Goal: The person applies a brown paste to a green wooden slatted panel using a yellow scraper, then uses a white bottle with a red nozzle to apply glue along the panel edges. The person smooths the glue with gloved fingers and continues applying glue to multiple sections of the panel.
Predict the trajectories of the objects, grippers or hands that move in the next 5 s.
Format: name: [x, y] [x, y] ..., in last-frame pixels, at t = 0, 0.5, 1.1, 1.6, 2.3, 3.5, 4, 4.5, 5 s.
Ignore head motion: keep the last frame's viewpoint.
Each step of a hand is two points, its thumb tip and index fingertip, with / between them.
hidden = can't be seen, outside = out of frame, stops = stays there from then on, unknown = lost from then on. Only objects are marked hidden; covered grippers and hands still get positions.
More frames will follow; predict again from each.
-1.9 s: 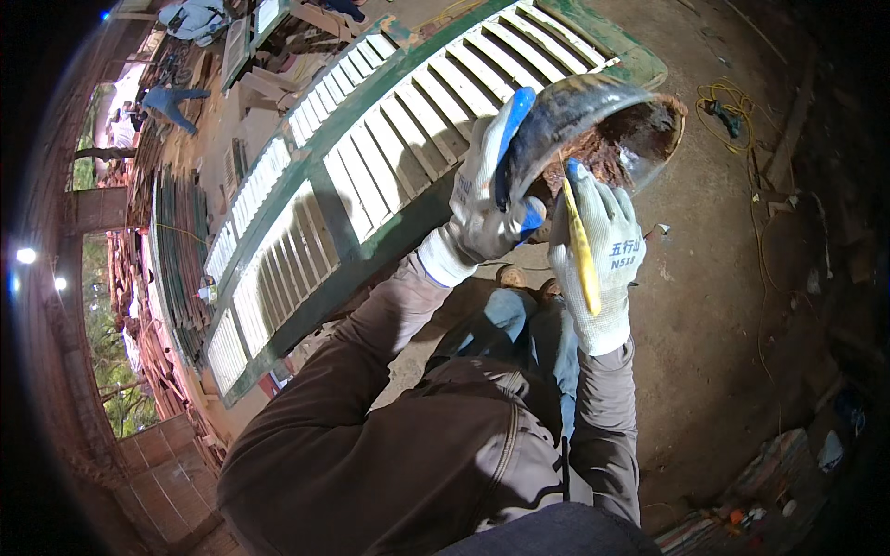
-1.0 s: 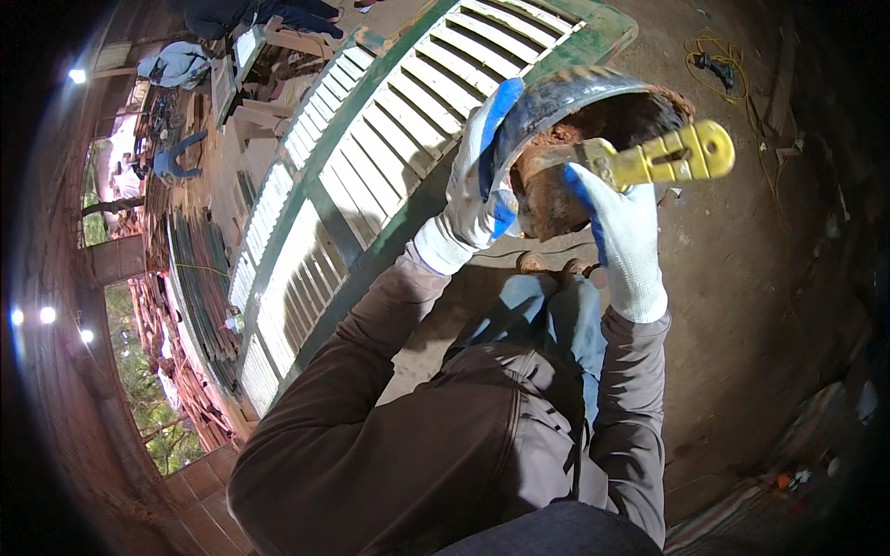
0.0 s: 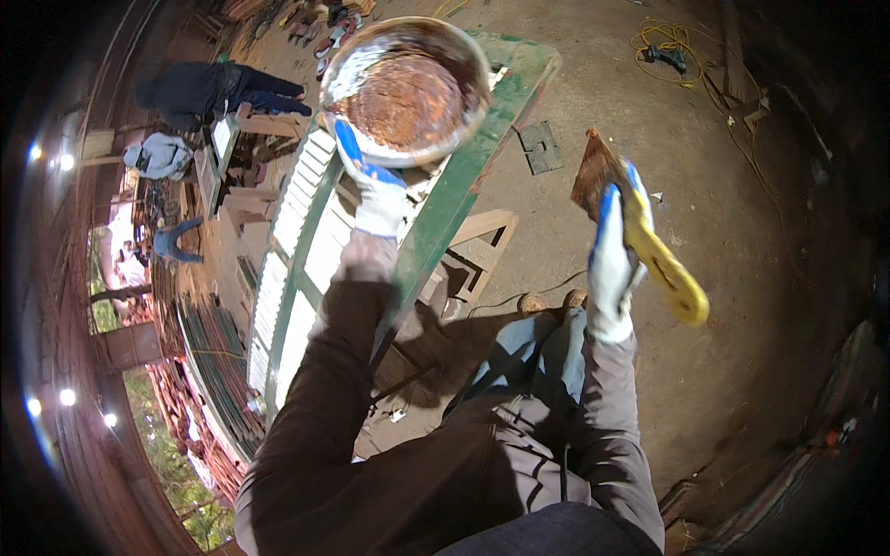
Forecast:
round bowl of brown paste: [405, 92] [392, 70] [390, 69] [387, 71] [383, 73] [381, 76] [385, 76] [438, 74] [437, 59]
yellow-handled scraper: [640, 231] [522, 147] [547, 158] [563, 163] [575, 140] [572, 168] [571, 170] [592, 131] [487, 43]
left hand: [343, 128]/[348, 103] [353, 117]/[342, 97] [359, 122]/[340, 98] [369, 131]/[341, 104] [361, 131]/[333, 104] [381, 139]/[333, 114] [372, 136]/[337, 109] [396, 132]/[377, 116] [420, 99]/[377, 79]
right hand: [602, 195]/[619, 167] [525, 137]/[539, 109] [538, 144]/[545, 118] [552, 141]/[559, 115] [558, 122]/[562, 96] [555, 146]/[558, 124] [560, 149]/[557, 124] [547, 124]/[549, 97] [467, 59]/[478, 58]

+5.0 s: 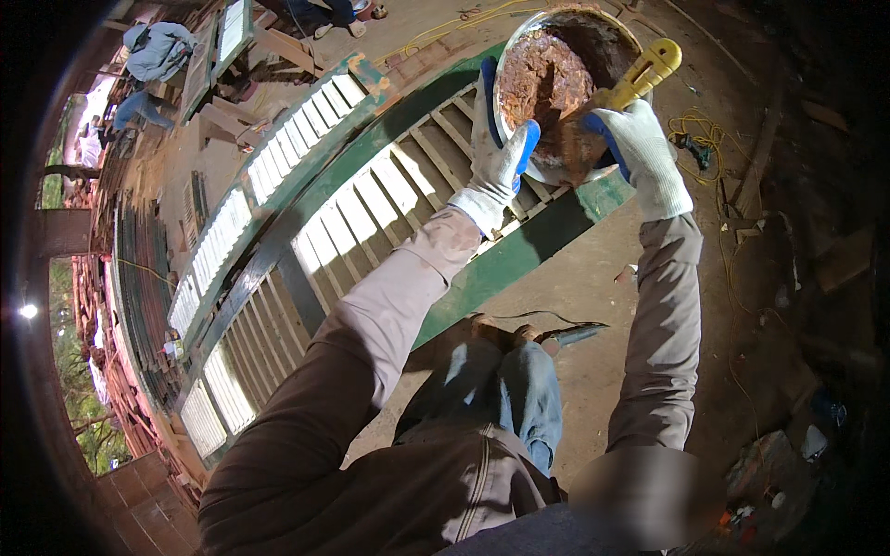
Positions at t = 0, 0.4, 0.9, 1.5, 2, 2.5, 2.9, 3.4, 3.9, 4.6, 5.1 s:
round bowl of brown paste: [570, 90] [560, 90] [557, 103] [562, 91] [562, 98] [574, 105] [584, 113] [541, 97] [509, 83] [495, 73] [503, 75]
yellow-handled scraper: [616, 100] [591, 80] [576, 139] [600, 114] [592, 110] [623, 115] [614, 108] [654, 164] [649, 251] [646, 235] [632, 235]
left hand: [536, 124]/[482, 66] [517, 113]/[482, 74] [488, 131]/[486, 118] [526, 132]/[485, 82] [540, 144]/[490, 80] [537, 143]/[488, 82] [549, 167]/[490, 88] [481, 114]/[470, 88] [469, 154]/[426, 96] [467, 152]/[424, 88] [481, 155]/[435, 88]
right hand: [592, 105]/[593, 105] [565, 89]/[576, 87] [574, 130]/[568, 96] [584, 129]/[593, 119] [565, 124]/[576, 128] [594, 121]/[599, 123] [580, 118]/[584, 124] [619, 154]/[622, 138] [642, 220]/[656, 210] [635, 204]/[645, 194] [627, 210]/[642, 195]

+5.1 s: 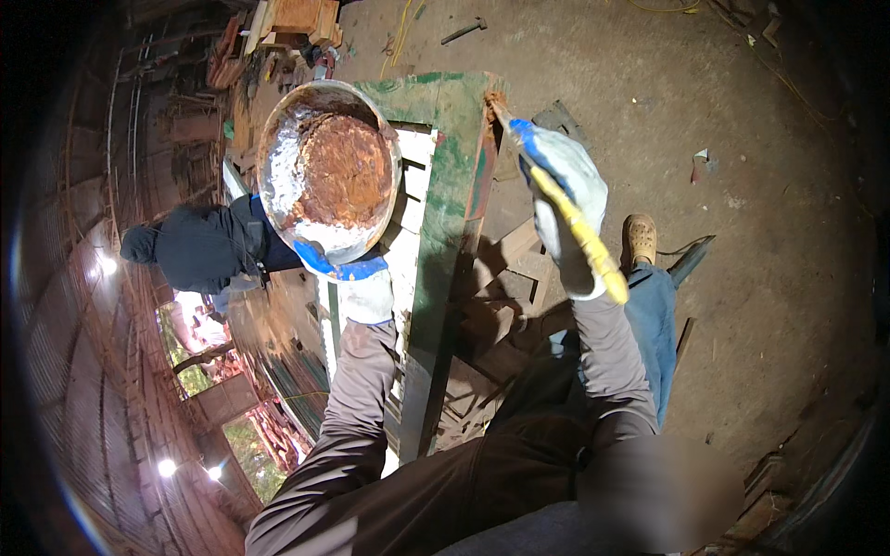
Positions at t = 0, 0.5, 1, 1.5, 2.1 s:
yellow-handled scraper: [556, 199] [555, 169] [576, 209] [560, 229] [571, 216]
left hand: [380, 236]/[293, 243] [369, 237]/[286, 239] [361, 241]/[284, 237] unknown
right hand: [529, 173]/[525, 145] [534, 149]/[530, 116] [541, 173]/[541, 153] [517, 199]/[514, 175] [540, 189]/[536, 156]

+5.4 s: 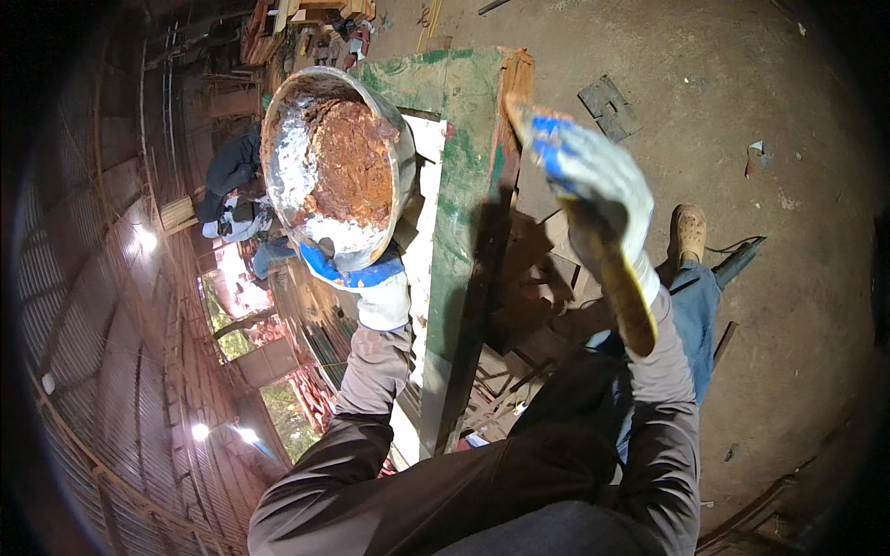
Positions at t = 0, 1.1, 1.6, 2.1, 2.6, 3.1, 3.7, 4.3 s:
round bowl of brown paste: [338, 167] [338, 166] [371, 158] [406, 145] [363, 193] [468, 473] [570, 535] [504, 541]
yellow-handled scraper: [587, 229] [624, 199] [734, 235] [829, 113] [747, 236] [455, 459] [417, 507] [401, 508]
left hand: [350, 265]/[298, 236] [379, 234]/[300, 235] [335, 238]/[345, 196] [364, 219]/[375, 197] [319, 259]/[335, 200] [497, 527]/[491, 514] [591, 555]/[590, 541] [515, 555]/[516, 543]
right hand: [548, 187]/[550, 148] [591, 167]/[588, 125] [683, 202]/[680, 155] [758, 88]/[732, 44] [687, 145]/[638, 99] [445, 418]/[414, 392] [428, 509]/[423, 501] [412, 515]/[409, 508]

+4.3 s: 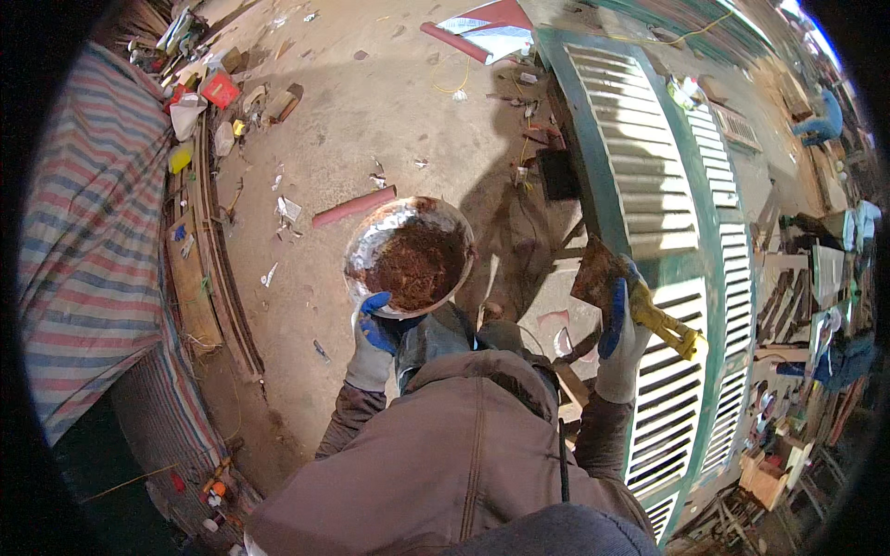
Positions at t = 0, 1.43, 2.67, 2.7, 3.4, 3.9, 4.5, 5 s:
round bowl of brown paste: [409, 257] [633, 55] [696, 212] [695, 210] [700, 206] [697, 208] [696, 221] [641, 78]
yellow-handled scraper: [637, 303] [515, 261] [568, 220] [565, 215] [542, 254] [537, 257] [503, 223] [472, 103]
left hand: [378, 296]/[397, 275] [600, 17]/[613, 33] [673, 159]/[697, 170] [672, 157]/[696, 169] [677, 144]/[699, 162] [668, 148]/[698, 160] [704, 183]/[707, 205] [652, 55]/[663, 86]
right hand: [610, 293]/[620, 266] [535, 249]/[546, 261] [582, 233]/[590, 255] [579, 227]/[588, 247] [569, 259]/[571, 274] [565, 259]/[573, 274] [530, 216]/[536, 234] [492, 94]/[500, 108]

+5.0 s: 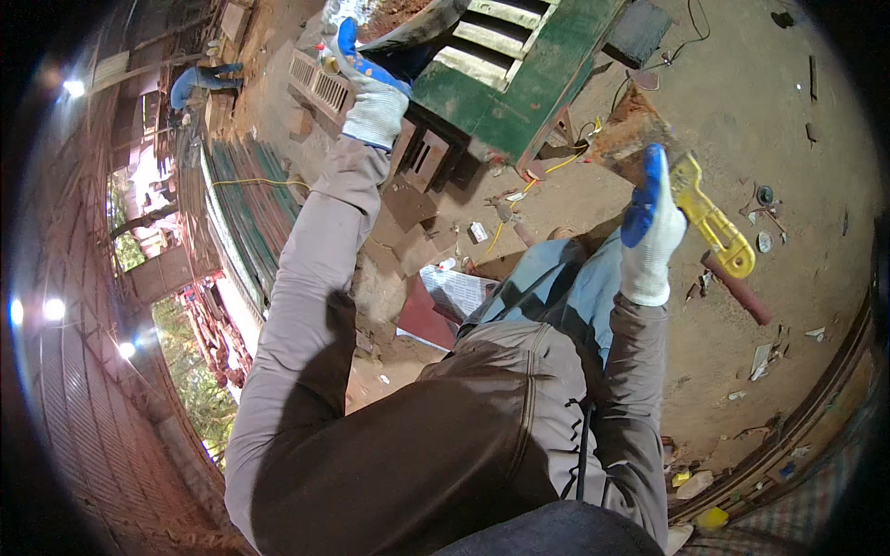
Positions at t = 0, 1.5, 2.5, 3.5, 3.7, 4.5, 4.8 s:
round bowl of brown paste: [396, 19] outside outside [417, 7] [456, 9] outside outside
yellow-handled scraper: [681, 188] [582, 198] [529, 229] [586, 248] [581, 242] [663, 234] [622, 186]
left hand: [344, 22]/[374, 3] [354, 51]/[341, 65] [345, 49]/[350, 54] [363, 15]/[348, 12] [392, 13]/[349, 24] [393, 7]/[362, 15] [403, 13]/[365, 22]
right hand: [641, 177]/[649, 145] [555, 170]/[574, 141] [520, 201]/[526, 174] [569, 215]/[568, 195] [571, 207]/[567, 179] [650, 203]/[622, 193] [590, 158]/[552, 148]

